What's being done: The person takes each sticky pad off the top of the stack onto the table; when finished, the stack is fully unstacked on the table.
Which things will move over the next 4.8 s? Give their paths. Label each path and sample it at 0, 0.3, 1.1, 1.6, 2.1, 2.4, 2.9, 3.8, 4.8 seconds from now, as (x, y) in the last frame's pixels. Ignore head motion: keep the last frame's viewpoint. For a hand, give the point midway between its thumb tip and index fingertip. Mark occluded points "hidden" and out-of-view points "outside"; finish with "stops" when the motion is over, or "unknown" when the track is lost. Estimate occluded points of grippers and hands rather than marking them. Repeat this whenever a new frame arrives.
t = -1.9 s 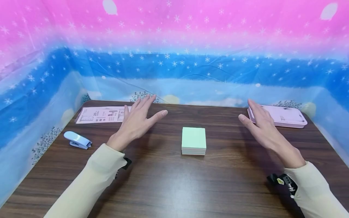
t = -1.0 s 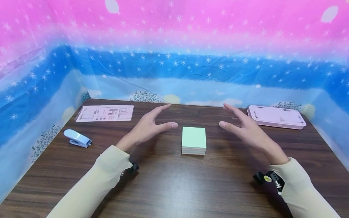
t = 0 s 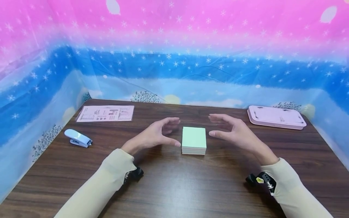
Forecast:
light green sticky pad: (194, 137) (194, 137) (194, 137) (194, 137) (194, 137) (194, 137) (194, 136) (196, 127) (185, 97)
left hand: (176, 130) (177, 133) (181, 140) stops
right hand: (205, 124) (202, 128) (199, 132) (197, 134) (198, 136) (199, 136) (199, 135) (200, 127) (189, 98)

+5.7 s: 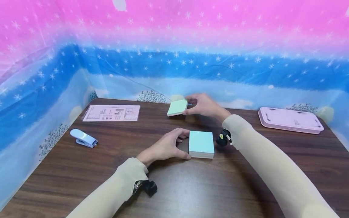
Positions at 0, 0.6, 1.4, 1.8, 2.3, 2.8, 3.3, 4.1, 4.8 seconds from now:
right hand: (180, 106) (176, 111) (183, 106) (192, 106) (202, 114) (205, 127) (206, 137) stops

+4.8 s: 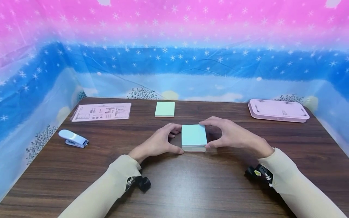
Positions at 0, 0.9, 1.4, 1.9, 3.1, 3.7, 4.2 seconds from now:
light blue sticky pad: (194, 135) (194, 132) (195, 126) (194, 116) (188, 98) (187, 105) (188, 109)
right hand: (197, 133) (199, 130) (199, 125) (198, 115) (191, 99) (190, 103) (190, 107)

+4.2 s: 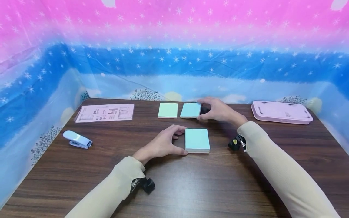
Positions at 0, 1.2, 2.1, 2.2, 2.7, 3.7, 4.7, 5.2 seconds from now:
right hand: (193, 109) (196, 110) (200, 119) (200, 121) (202, 128) (200, 137) (200, 136) (200, 134)

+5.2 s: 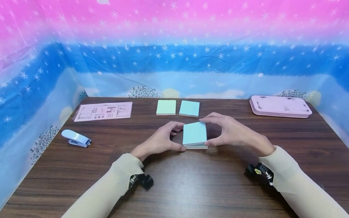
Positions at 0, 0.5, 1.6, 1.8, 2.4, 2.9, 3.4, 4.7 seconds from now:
light blue sticky pad: (195, 133) (195, 132) (204, 105) (205, 103) (212, 105) (214, 106) (215, 108) (213, 112)
right hand: (198, 131) (198, 129) (206, 106) (208, 104) (214, 105) (216, 106) (217, 107) (215, 110)

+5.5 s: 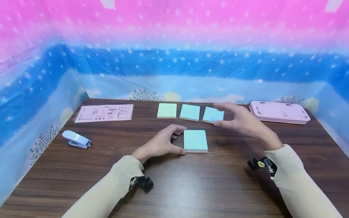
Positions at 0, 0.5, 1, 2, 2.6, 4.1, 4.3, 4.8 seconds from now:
light blue sticky pad: (195, 140) (195, 140) (195, 140) (196, 139) (203, 131) (228, 127) (231, 128) (230, 132)
right hand: (209, 114) (203, 130) (198, 137) (199, 137) (205, 129) (231, 125) (232, 126) (232, 129)

